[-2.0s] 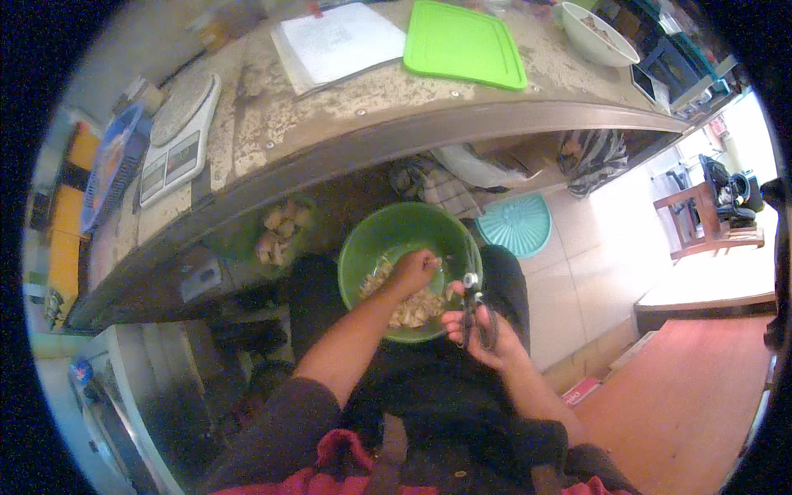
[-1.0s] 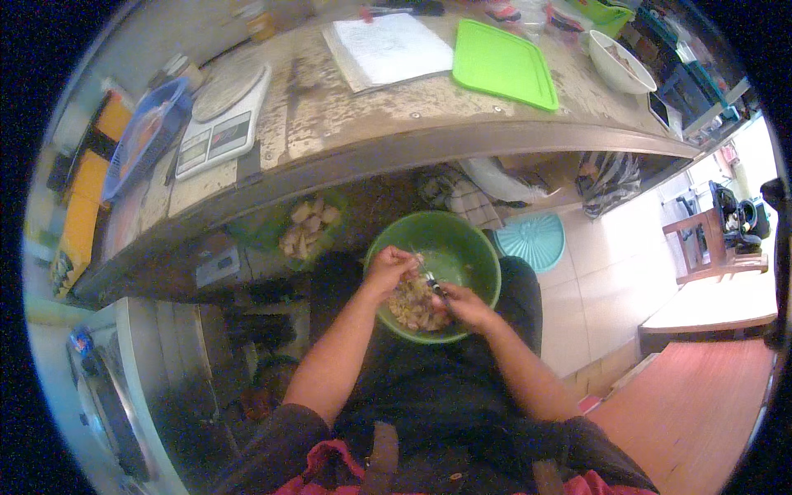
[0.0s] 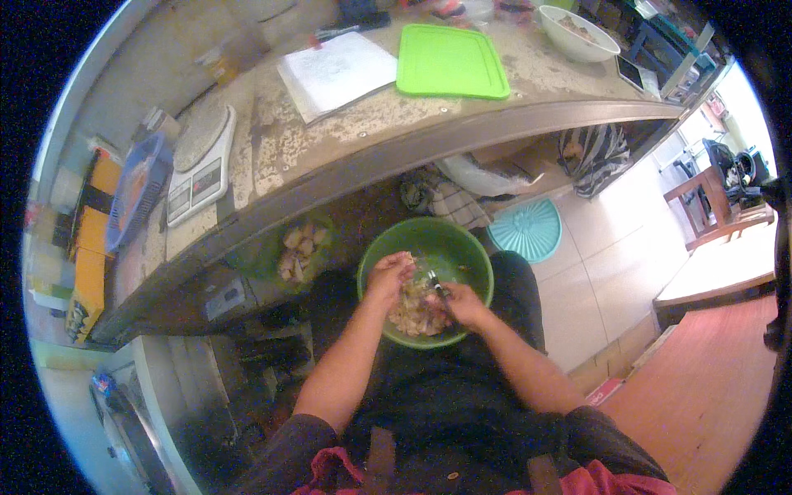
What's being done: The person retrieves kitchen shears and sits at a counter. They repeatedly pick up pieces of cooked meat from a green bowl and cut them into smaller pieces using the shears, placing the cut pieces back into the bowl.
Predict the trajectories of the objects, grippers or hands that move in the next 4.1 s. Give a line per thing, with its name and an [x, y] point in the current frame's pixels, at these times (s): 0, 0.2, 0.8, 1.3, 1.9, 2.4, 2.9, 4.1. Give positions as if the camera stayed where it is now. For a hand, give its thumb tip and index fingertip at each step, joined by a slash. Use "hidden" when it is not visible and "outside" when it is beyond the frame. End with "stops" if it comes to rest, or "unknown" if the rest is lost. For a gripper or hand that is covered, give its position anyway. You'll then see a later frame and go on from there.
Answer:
black-handled kitchen shears: [437, 283] [432, 286] [468, 276] [494, 262] [485, 264] [484, 265] [478, 266] [437, 288]
left hand: [406, 260]/[406, 255] [404, 257]/[405, 249] [413, 247]/[408, 239] [421, 256]/[422, 249] [468, 285]/[474, 275] [472, 292]/[478, 294] [465, 310]/[468, 303] [412, 264]/[409, 261]
right hand: [426, 301]/[430, 293] [425, 297]/[427, 291] [468, 283]/[457, 285] [512, 264]/[482, 259] [500, 267]/[474, 263] [496, 267]/[474, 264] [484, 275]/[468, 268] [429, 305]/[432, 288]

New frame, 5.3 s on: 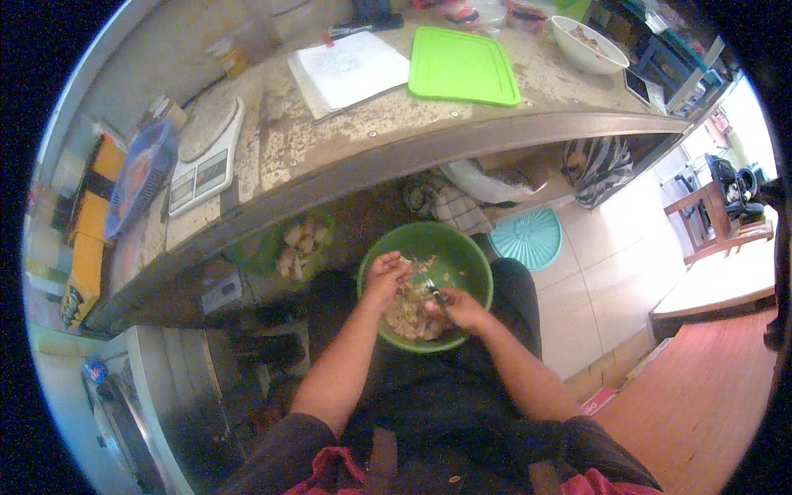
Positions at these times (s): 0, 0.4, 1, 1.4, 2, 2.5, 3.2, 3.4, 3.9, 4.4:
black-handled kitchen shears: [436, 292] [432, 292] [447, 277] [462, 273] [460, 272] [455, 273] [441, 284] [434, 293] stops
piece of cooked meat: hidden hidden hidden hidden hidden [408, 289] [404, 276] [400, 272] [408, 274] [409, 282]
left hand: [404, 263]/[402, 256] [409, 264]/[408, 259] [413, 260]/[411, 254] [416, 253]/[420, 246] [413, 307]/[414, 298] [406, 289]/[409, 278] [406, 275]/[407, 263] [402, 273]/[403, 262] [408, 272]/[406, 267] [406, 274]/[407, 272]
right hand: [424, 309]/[430, 298] [426, 307]/[429, 296] [440, 293]/[440, 287] [458, 282]/[451, 282] [455, 280]/[450, 281] [451, 284]/[447, 283] [432, 304]/[439, 285] [427, 315]/[435, 291] [422, 312]/[426, 297] [421, 314]/[426, 298]

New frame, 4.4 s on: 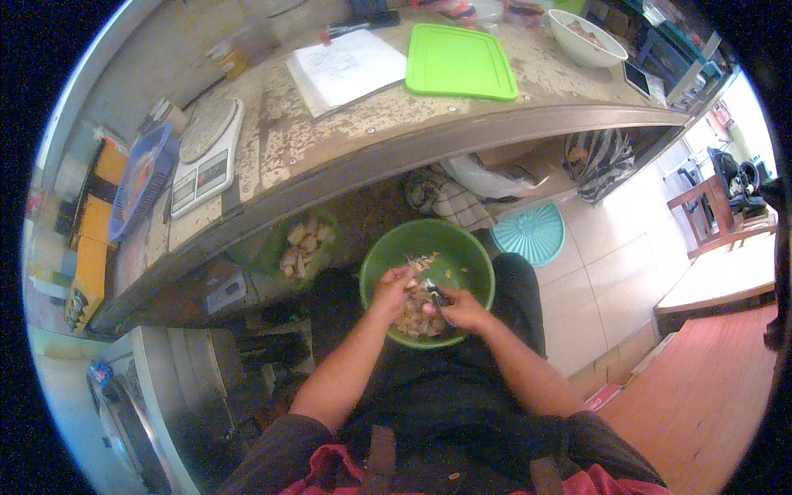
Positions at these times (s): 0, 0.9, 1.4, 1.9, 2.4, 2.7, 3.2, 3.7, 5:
piece of cooked meat: [412, 278] [409, 267] [413, 271] [407, 268] [406, 273] [405, 275] [410, 272] [413, 270] [419, 261]
left hand: [409, 270]/[410, 268] [404, 265]/[405, 263] [408, 267]/[409, 266] [404, 266]/[404, 264] [402, 268]/[410, 265] [404, 266]/[409, 265] [407, 264]/[410, 263] [409, 264]/[414, 263] [418, 251]/[423, 253]
right hand: [424, 310]/[429, 294] [421, 308]/[430, 293] [424, 308]/[431, 298] [425, 305]/[429, 299] [433, 296]/[433, 306] [425, 306]/[433, 305] [424, 306]/[427, 297] [425, 309]/[433, 301] [431, 295]/[433, 287]

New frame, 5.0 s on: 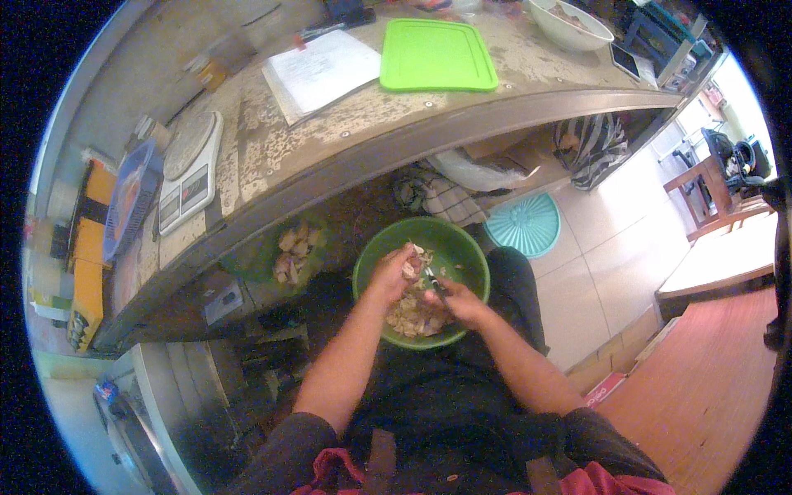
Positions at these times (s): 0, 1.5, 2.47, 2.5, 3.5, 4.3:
left hand: [410, 250]/[416, 252] [394, 250]/[389, 245] [403, 263]/[398, 257] [403, 263]/[398, 257] [403, 262]/[400, 256] [402, 255]/[398, 246]
right hand: [425, 294]/[427, 285] [424, 302]/[426, 286] [419, 305]/[426, 302] stops

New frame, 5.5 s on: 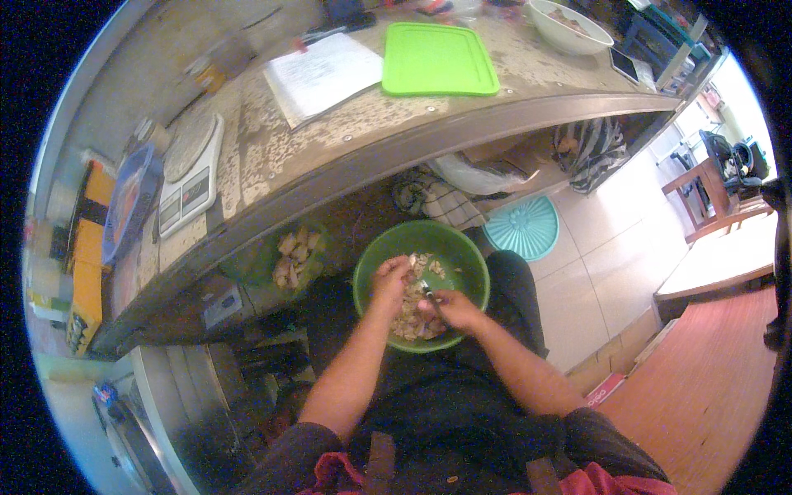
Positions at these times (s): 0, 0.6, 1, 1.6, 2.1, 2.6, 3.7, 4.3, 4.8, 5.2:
black-handled kitchen shears: [427, 291] [427, 290] [427, 291] [427, 292] [430, 290] [427, 290] [446, 280] [434, 286] stops
right hand: [418, 305]/[424, 300] [420, 305]/[423, 305] [419, 304]/[424, 304] [419, 307]/[428, 298] [422, 305]/[424, 303] [422, 303]/[422, 304] [433, 292]/[442, 282] [421, 303]/[430, 287] [416, 305]/[420, 299] [419, 305]/[423, 296]

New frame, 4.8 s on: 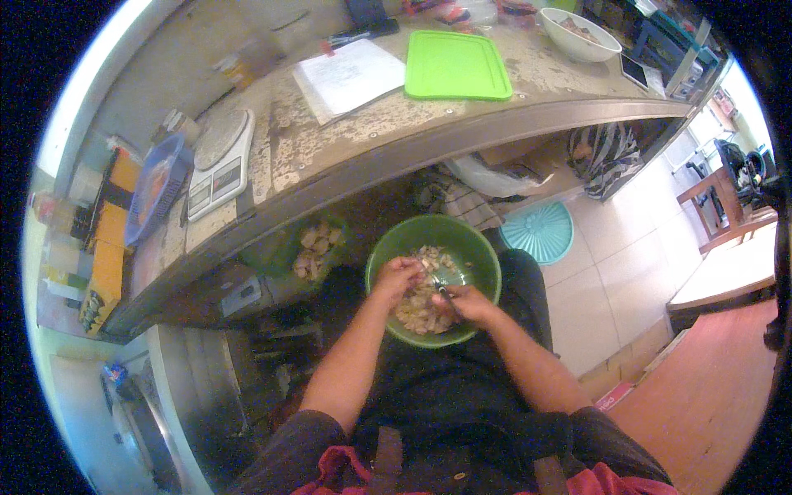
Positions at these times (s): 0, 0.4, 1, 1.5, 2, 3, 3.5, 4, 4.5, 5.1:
black-handled kitchen shears: [441, 288] [446, 286] [443, 286] [476, 266] [473, 266] [447, 285] [442, 289] [448, 283] [444, 288] [458, 275]
left hand: [418, 264]/[417, 262] [419, 260]/[419, 253] [425, 265]/[424, 262] [422, 264]/[425, 254] [416, 298]/[415, 298] [414, 262]/[415, 256] [422, 270]/[420, 268] [416, 263]/[415, 253] [424, 264]/[423, 258] [411, 279]/[415, 273]
right hand: [431, 301]/[436, 296] [434, 300]/[439, 293] [434, 300]/[441, 300] [472, 275]/[463, 280] [469, 273]/[462, 275] [437, 306]/[449, 285] [433, 306]/[439, 290] [436, 297]/[444, 291] [434, 302]/[438, 297] [447, 285]/[451, 282]

